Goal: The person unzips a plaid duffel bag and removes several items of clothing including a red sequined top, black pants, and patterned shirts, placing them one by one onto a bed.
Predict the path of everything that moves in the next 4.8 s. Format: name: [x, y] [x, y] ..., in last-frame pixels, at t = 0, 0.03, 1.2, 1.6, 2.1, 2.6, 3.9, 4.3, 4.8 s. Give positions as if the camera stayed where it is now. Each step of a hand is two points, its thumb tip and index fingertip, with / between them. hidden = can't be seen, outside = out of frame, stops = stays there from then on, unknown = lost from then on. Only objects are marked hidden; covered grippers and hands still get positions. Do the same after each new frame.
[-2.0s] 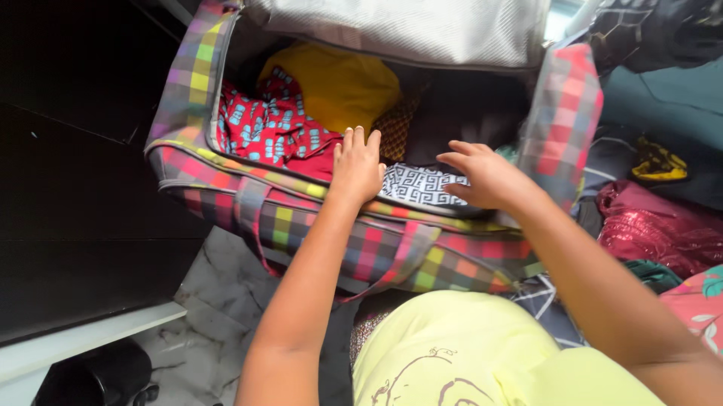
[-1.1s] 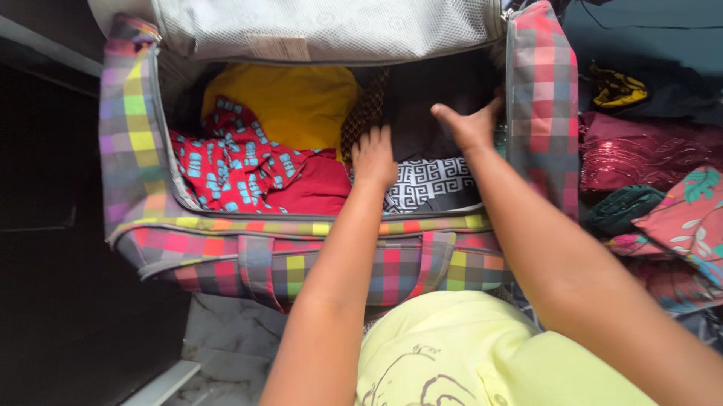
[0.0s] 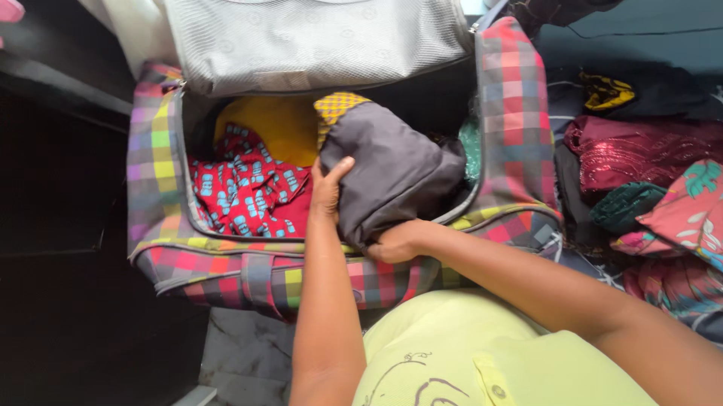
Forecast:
dark gray garment with yellow patterned trim: [386, 167] [387, 168] [335, 178] [371, 160] [579, 84] outside [629, 100] stops
left hand: [345, 159]/[329, 148] [349, 161]/[332, 148] [321, 194]/[356, 176] [336, 157]/[379, 144] [527, 140]/[484, 117] outside [614, 163]/[610, 131] [432, 165]/[414, 144] [308, 157]/[294, 145]
right hand: [367, 258]/[369, 241] [367, 262]/[373, 242] [396, 247]/[344, 175] [409, 205]/[408, 152] [618, 126]/[625, 99] outside/[722, 155] [677, 122]/[692, 104] [469, 143]/[462, 137] [379, 133]/[381, 126]

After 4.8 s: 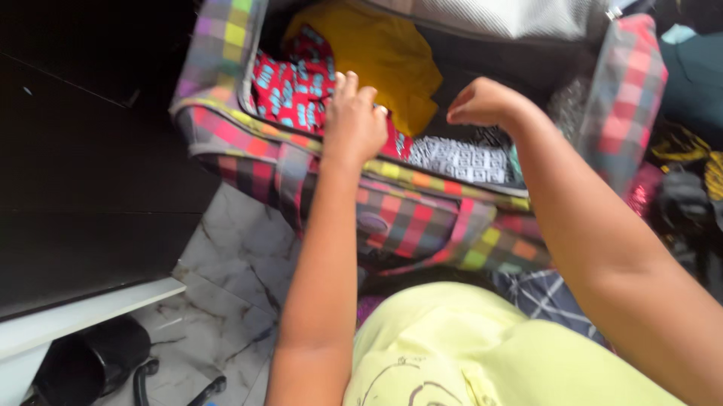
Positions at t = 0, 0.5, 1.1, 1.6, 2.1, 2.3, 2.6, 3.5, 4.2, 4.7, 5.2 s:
black-and-white geometric print garment: [458, 160] [438, 170] [461, 152] [486, 98] [528, 58] [492, 89] [487, 97] [470, 81] [409, 59] [521, 87] [722, 255]
left hand: [381, 110]/[371, 92] [375, 115]/[372, 95] [371, 115]/[360, 90] [351, 117]/[337, 93] [348, 104]/[338, 91] [349, 92]/[363, 107] [369, 94]/[372, 125] [398, 109]/[418, 90] [365, 101]/[384, 87] [358, 85]/[426, 57] [636, 205]/[654, 209]
right hand: [451, 122]/[453, 116] [432, 183]/[450, 167] [461, 164]/[463, 152] [506, 101]/[509, 72] [596, 3]/outside [563, 9]/[555, 7] [551, 43]/[532, 48] [555, 74]/[495, 68] [494, 102]/[506, 74] [625, 150]/[622, 68] outside

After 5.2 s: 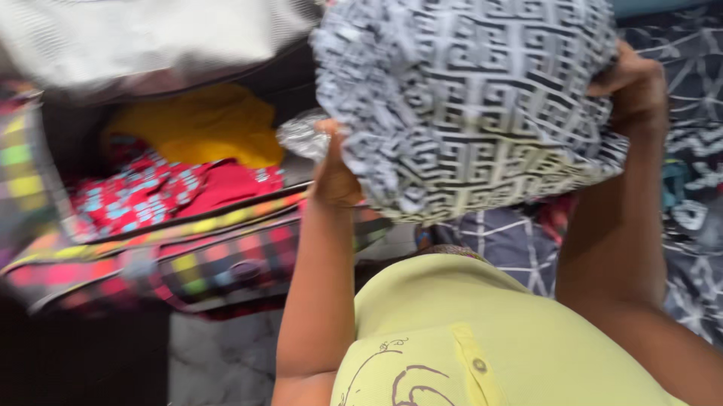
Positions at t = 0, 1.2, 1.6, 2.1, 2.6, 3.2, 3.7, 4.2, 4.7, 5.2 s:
black-and-white geometric print garment: [469, 101] [601, 133] [579, 122] stops
mint green item in clear plastic: [303, 135] [303, 135] [303, 135] [303, 135] [343, 132] [324, 89] [509, 74] [585, 53] [610, 41] [619, 35]
left hand: [348, 127]/[381, 114] [545, 154]/[509, 131] [591, 127]/[556, 129] [278, 126]/[266, 125] [302, 176]/[296, 165] [270, 167]/[259, 155] [363, 83]/[356, 61] [434, 67]/[429, 44] [421, 81]/[417, 66] [478, 120]/[483, 88]
right hand: [593, 84]/[578, 31] [561, 120]/[600, 95] [563, 98]/[598, 69] [322, 130]/[317, 121] [345, 132]/[330, 99] [337, 68]/[319, 54] [589, 20]/[569, 21] [537, 73]/[543, 52] [571, 40]/[582, 10] [550, 64]/[565, 34]

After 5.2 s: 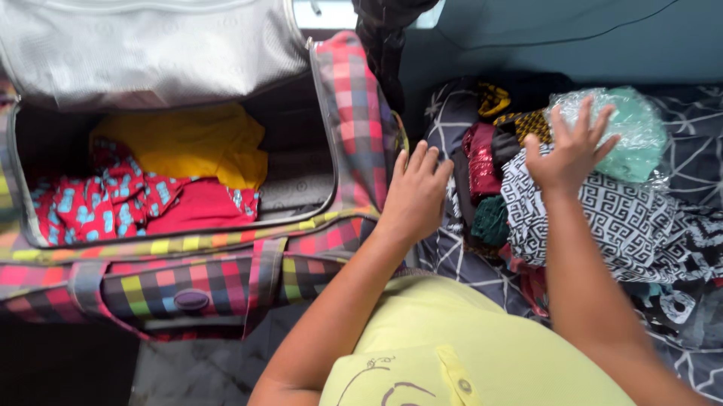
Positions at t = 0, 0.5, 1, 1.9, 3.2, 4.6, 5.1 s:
red garment with all-over blue print: [96, 201] [96, 201] [96, 201] [171, 200] [185, 172] [654, 198] [590, 217]
left hand: [438, 192]/[447, 162] [316, 177]/[310, 152] [187, 201]/[176, 189] [243, 213]/[248, 213] [179, 164]/[180, 145] [628, 201]/[581, 179] [584, 244]/[580, 201]
right hand: [531, 141]/[551, 114] [317, 190]/[311, 179] [211, 212]/[205, 200] [235, 185]/[234, 176] [274, 168]/[267, 159] outside [574, 201]/[593, 186]

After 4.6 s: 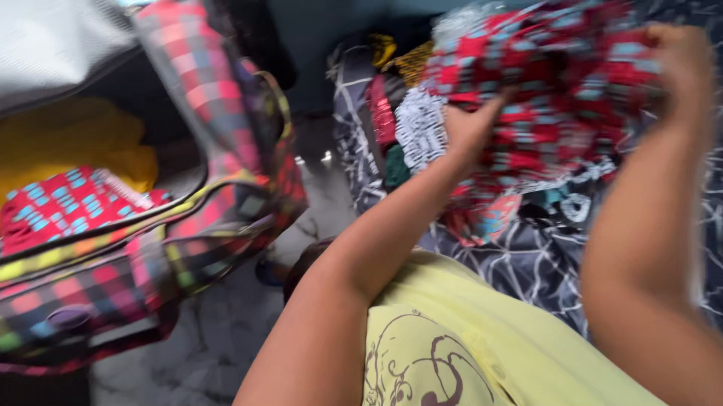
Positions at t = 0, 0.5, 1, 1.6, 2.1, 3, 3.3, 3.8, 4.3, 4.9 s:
red garment with all-over blue print: [542, 90] [498, 130] [496, 132] [462, 130] stops
plain red garment with blue-print band: [73, 205] [73, 205] [73, 205] [73, 205] [73, 205] [133, 208] [128, 196] [168, 176] [56, 169] [76, 136]
left hand: [509, 94]/[474, 88] [492, 157]/[480, 114] [492, 176]/[483, 117] [270, 188]/[231, 162] [74, 243]/[48, 233] [163, 200]/[148, 194] [125, 170]/[132, 167] [147, 182]/[127, 197] [25, 191]/[51, 174] [76, 173]/[70, 133]
right hand: [639, 55]/[627, 53] [483, 119]/[500, 100] [492, 120]/[515, 98] [255, 175]/[248, 160] [141, 219]/[130, 217] [169, 205]/[179, 182] [186, 178]/[179, 165] [204, 172]/[222, 168] [102, 172]/[113, 160] [174, 117]/[173, 69]

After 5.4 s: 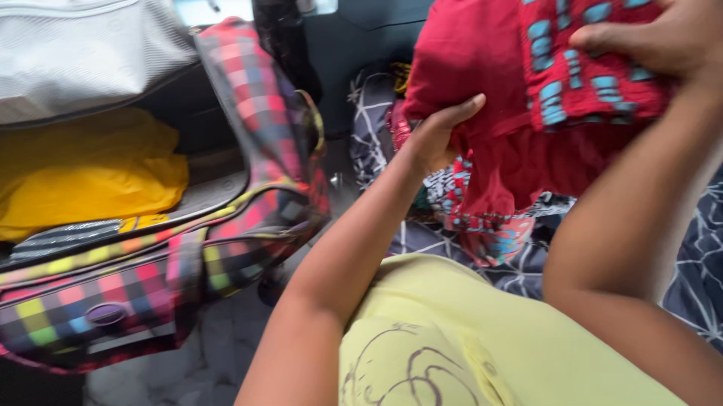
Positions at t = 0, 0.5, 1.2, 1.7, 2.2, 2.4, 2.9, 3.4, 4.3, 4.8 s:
plain red garment with blue-print band: [531, 90] [518, 130] stops
navy, silver-striped and yellow garment: [85, 235] [85, 235] [85, 235] [85, 235] [85, 235] [85, 235] [164, 227] [164, 228] [117, 153] [152, 87]
left hand: [479, 99]/[498, 94] [511, 134]/[484, 130] [483, 155]/[410, 132] [313, 137]/[301, 116] [101, 174]/[97, 166] [118, 214]/[120, 210] [155, 233]/[128, 232] [136, 228]/[92, 222] [110, 184]/[119, 166] [121, 127]/[134, 103]
right hand: [586, 44]/[622, 14] [533, 102]/[568, 85] [518, 94]/[582, 56] [329, 140]/[326, 124] [127, 173]/[129, 166] [144, 182]/[141, 174] [202, 229]/[219, 204] [208, 222]/[215, 216] [177, 124]/[174, 113] [246, 105]/[224, 85]

